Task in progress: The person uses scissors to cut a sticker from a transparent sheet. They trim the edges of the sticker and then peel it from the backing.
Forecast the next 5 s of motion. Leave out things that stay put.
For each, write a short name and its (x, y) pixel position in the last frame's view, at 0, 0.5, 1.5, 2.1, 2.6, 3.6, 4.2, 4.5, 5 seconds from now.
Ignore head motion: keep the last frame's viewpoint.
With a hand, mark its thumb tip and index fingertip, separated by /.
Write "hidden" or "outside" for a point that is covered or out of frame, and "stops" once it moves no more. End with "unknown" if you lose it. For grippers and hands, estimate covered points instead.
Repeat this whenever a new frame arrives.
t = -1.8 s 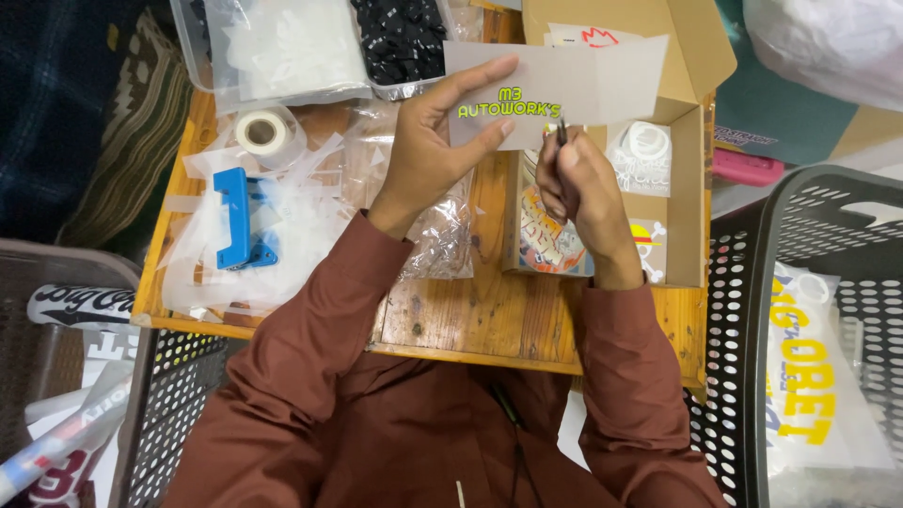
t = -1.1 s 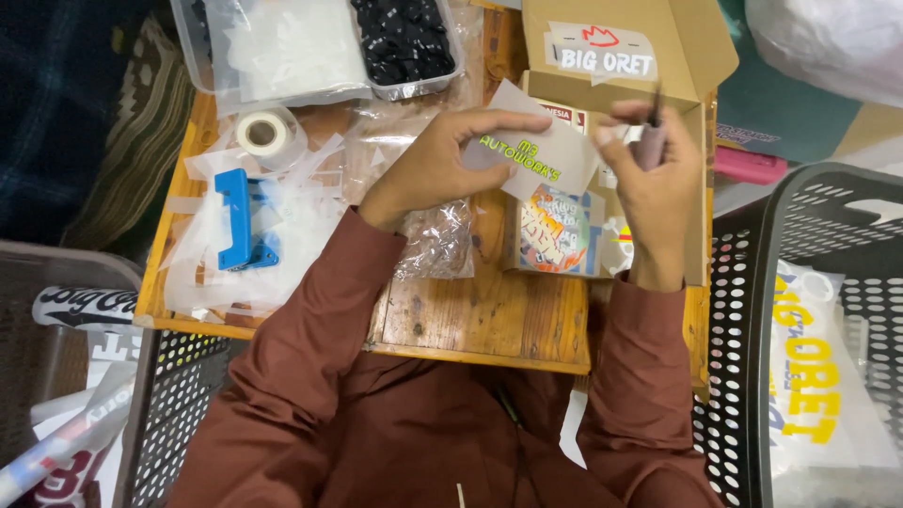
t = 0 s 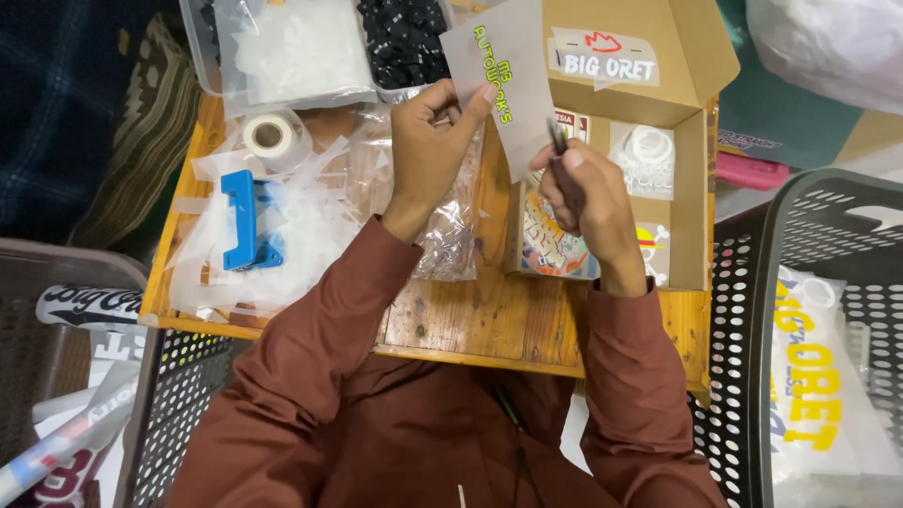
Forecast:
translucent M3 AUTOWORK'S sticker sheet: (504, 79) (510, 76) (512, 85) (520, 99) (526, 110) (548, 152) (493, 69) (507, 60) (542, 57)
left hand: (490, 92)/(490, 103) (500, 100)/(505, 96) (508, 115)/(505, 84) (522, 123)/(516, 85) (533, 147)/(518, 104) (500, 175)/(537, 150) (484, 101)/(475, 40) (505, 94)/(488, 25) (532, 85)/(524, 17)
right hand: (570, 153)/(538, 168) (553, 150)/(517, 170) (555, 145)/(521, 168) (573, 139)/(539, 158) (547, 155)/(580, 184) (544, 169)/(551, 165) (559, 144)/(535, 157) stops

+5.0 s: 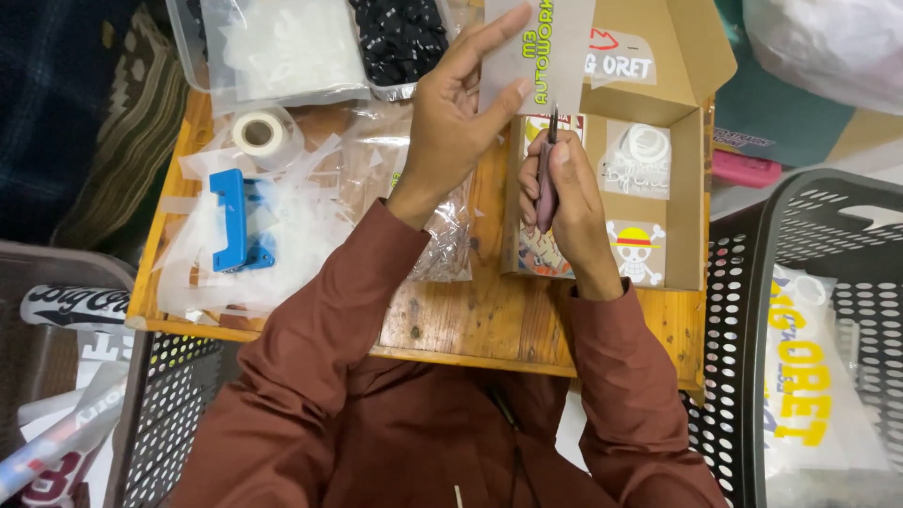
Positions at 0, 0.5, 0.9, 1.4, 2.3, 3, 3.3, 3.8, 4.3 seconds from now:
translucent M3 AUTOWORK'S sticker sheet: (540, 54) (546, 64) (546, 65) (545, 68) (549, 72) (555, 74) (554, 75) (556, 77) (527, 63)
pink-handled snip scissors: (547, 169) (553, 167) (552, 168) (551, 170) (558, 169) (562, 168) (562, 169) (566, 167) (568, 162)
left hand: (530, 82)/(523, 13) (541, 101)/(540, 35) (541, 102)/(538, 37) (542, 104)/(540, 38) (544, 111)/(543, 43) (549, 116)/(547, 48) (550, 118)/(549, 50) (553, 121)/(553, 53) (526, 98)/(513, 30)
right hand: (559, 145)/(532, 158) (567, 142)/(539, 154) (566, 142)/(538, 154) (565, 145)/(538, 158) (570, 144)/(544, 162) (576, 143)/(548, 159) (577, 142)/(550, 158) (581, 140)/(554, 158) (575, 144)/(550, 159)

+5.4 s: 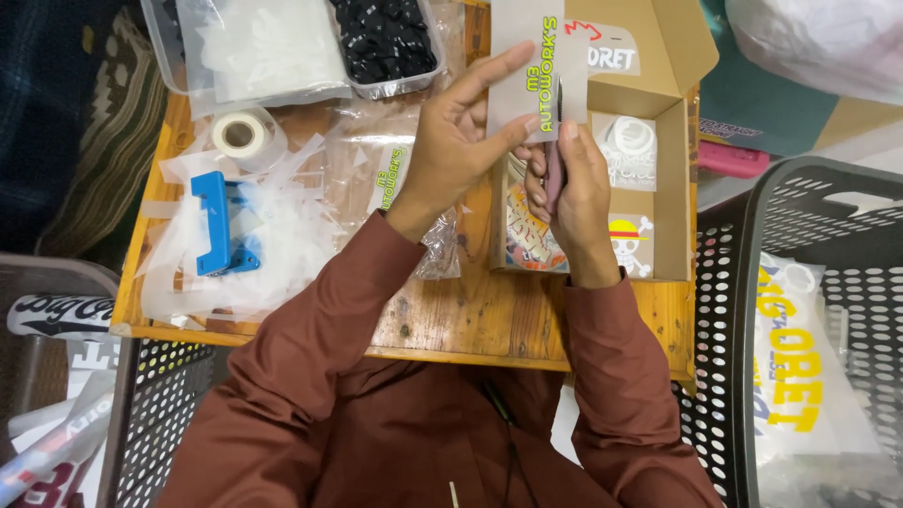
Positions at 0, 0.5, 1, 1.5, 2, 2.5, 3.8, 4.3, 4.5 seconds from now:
translucent M3 AUTOWORK'S sticker sheet: (536, 68) (521, 63) (506, 62) (534, 78) (538, 73) (536, 73) (539, 77) (542, 78) (546, 82)
left hand: (538, 124)/(530, 49) (525, 110)/(515, 38) (511, 101)/(510, 34) (538, 128)/(531, 57) (540, 131)/(533, 55) (541, 130)/(533, 51) (544, 137)/(536, 57) (545, 139)/(539, 58) (549, 146)/(544, 65)
right hand: (569, 123)/(544, 154) (559, 120)/(511, 142) (563, 127)/(522, 152) (571, 122)/(546, 147) (565, 126)/(539, 134) (564, 125)/(536, 134) (569, 128)/(539, 140) (571, 130)/(538, 126) (573, 128)/(544, 140)

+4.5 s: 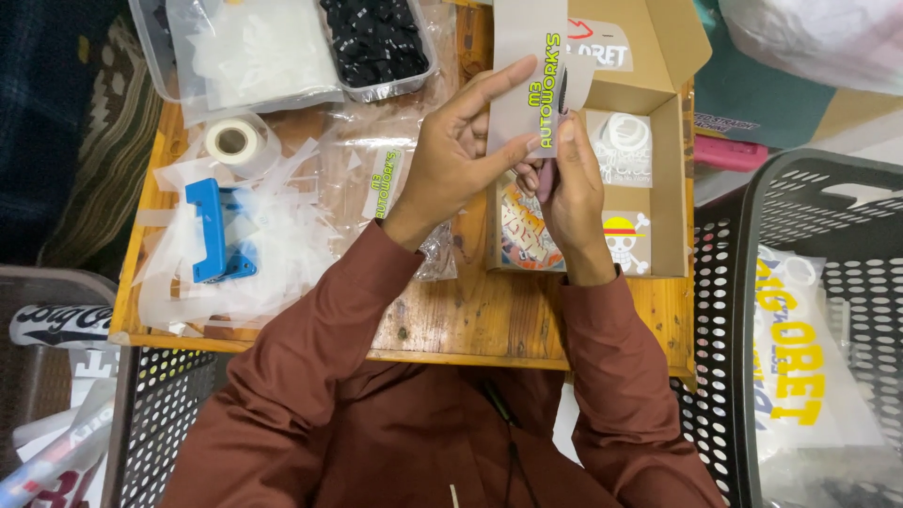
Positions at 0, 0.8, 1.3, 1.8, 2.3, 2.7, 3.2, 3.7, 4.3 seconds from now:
translucent M3 AUTOWORK'S sticker sheet: (535, 80) (541, 85) (543, 88) (541, 88) (484, 59) (466, 58) (454, 50) (454, 51) (461, 65)
pink-handled snip scissors: (550, 148) (558, 148) (559, 153) (556, 162) (648, 106) (572, 121) (552, 120) (504, 113) (249, 215)
left hand: (540, 145)/(533, 64) (546, 153)/(540, 72) (549, 157)/(542, 79) (548, 156)/(542, 79) (492, 101)/(475, 29) (471, 98)/(465, 39) (461, 100)/(458, 38) (464, 107)/(458, 48) (467, 105)/(470, 60)
right hand: (564, 126)/(536, 139) (572, 125)/(543, 104) (576, 122)/(541, 103) (574, 125)/(549, 106) (612, 100)/(609, 110) (533, 133)/(553, 118) (541, 137)/(569, 145) (447, 117)/(475, 122) (254, 239)/(249, 211)

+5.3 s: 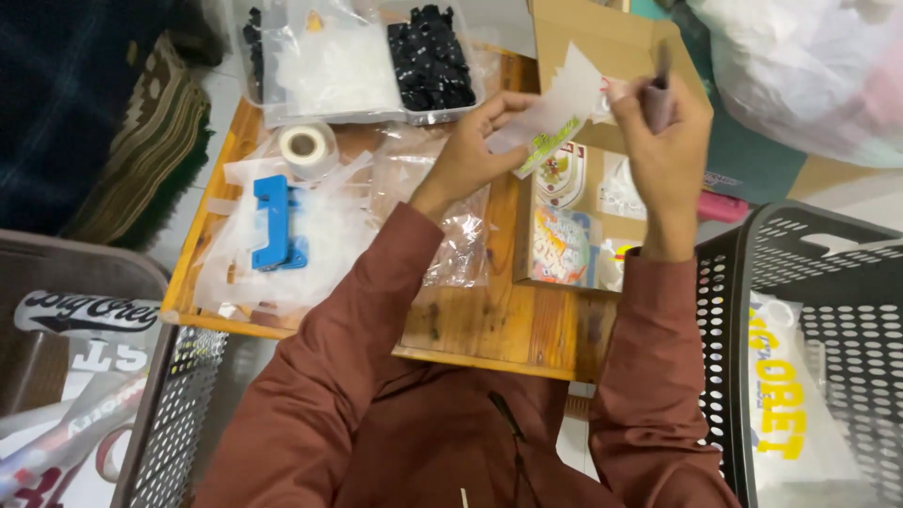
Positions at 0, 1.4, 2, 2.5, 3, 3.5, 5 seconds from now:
translucent M3 AUTOWORK'S sticker sheet: (552, 113) (537, 112) (529, 85) (538, 111) (551, 123) (562, 117) (561, 149)
pink-handled snip scissors: (657, 96) (567, 152) (558, 162) (570, 162) (582, 161) (595, 158) (596, 171)
left hand: (533, 149)/(541, 105) (529, 118)/(522, 113) (521, 106)/(519, 108) (535, 132)/(525, 126) (550, 149)/(540, 123) (542, 130)/(540, 129) (557, 169)/(570, 125)
right hand: (614, 88)/(623, 107) (570, 147)/(554, 166) (565, 150)/(538, 163) (573, 141)/(557, 183) (585, 150)/(574, 178) (599, 150)/(586, 173) (597, 169)/(586, 180)

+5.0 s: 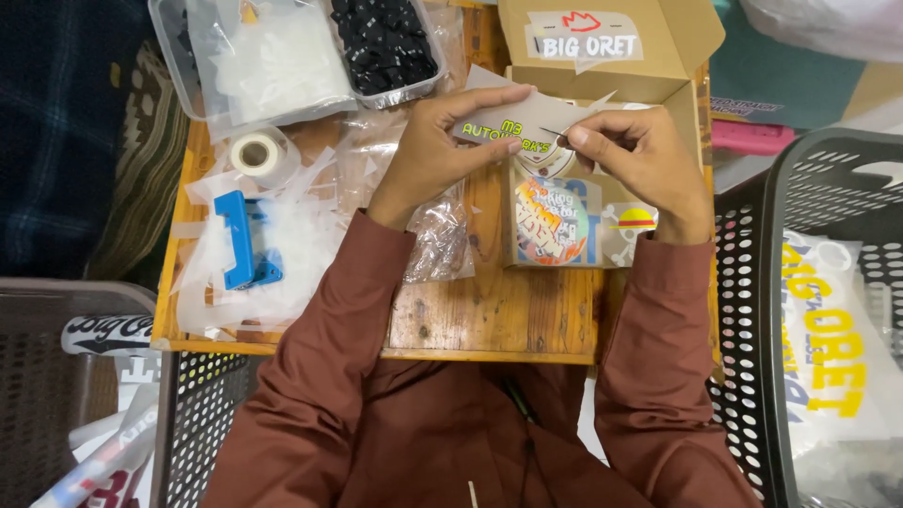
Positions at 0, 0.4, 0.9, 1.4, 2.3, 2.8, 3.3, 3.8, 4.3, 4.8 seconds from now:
translucent M3 AUTOWORK'S sticker sheet: (519, 120) (519, 124) (523, 126) stops
left hand: (519, 144)/(525, 90) (520, 147)/(529, 96) (523, 150)/(531, 100) (524, 153)/(529, 101) (528, 157)/(535, 106) (528, 158)/(535, 104) (531, 161)/(539, 109) (538, 165)/(543, 106) (536, 163)/(544, 104) (530, 159)/(537, 104)
right hand: (570, 135)/(563, 148) (570, 139)/(565, 147) (573, 140)/(567, 148) (574, 141)/(570, 153) (569, 144)/(566, 158) (574, 146)/(569, 157) (565, 145)/(560, 158) (569, 146)/(558, 163) (570, 147)/(563, 165) (572, 145)/(573, 171)

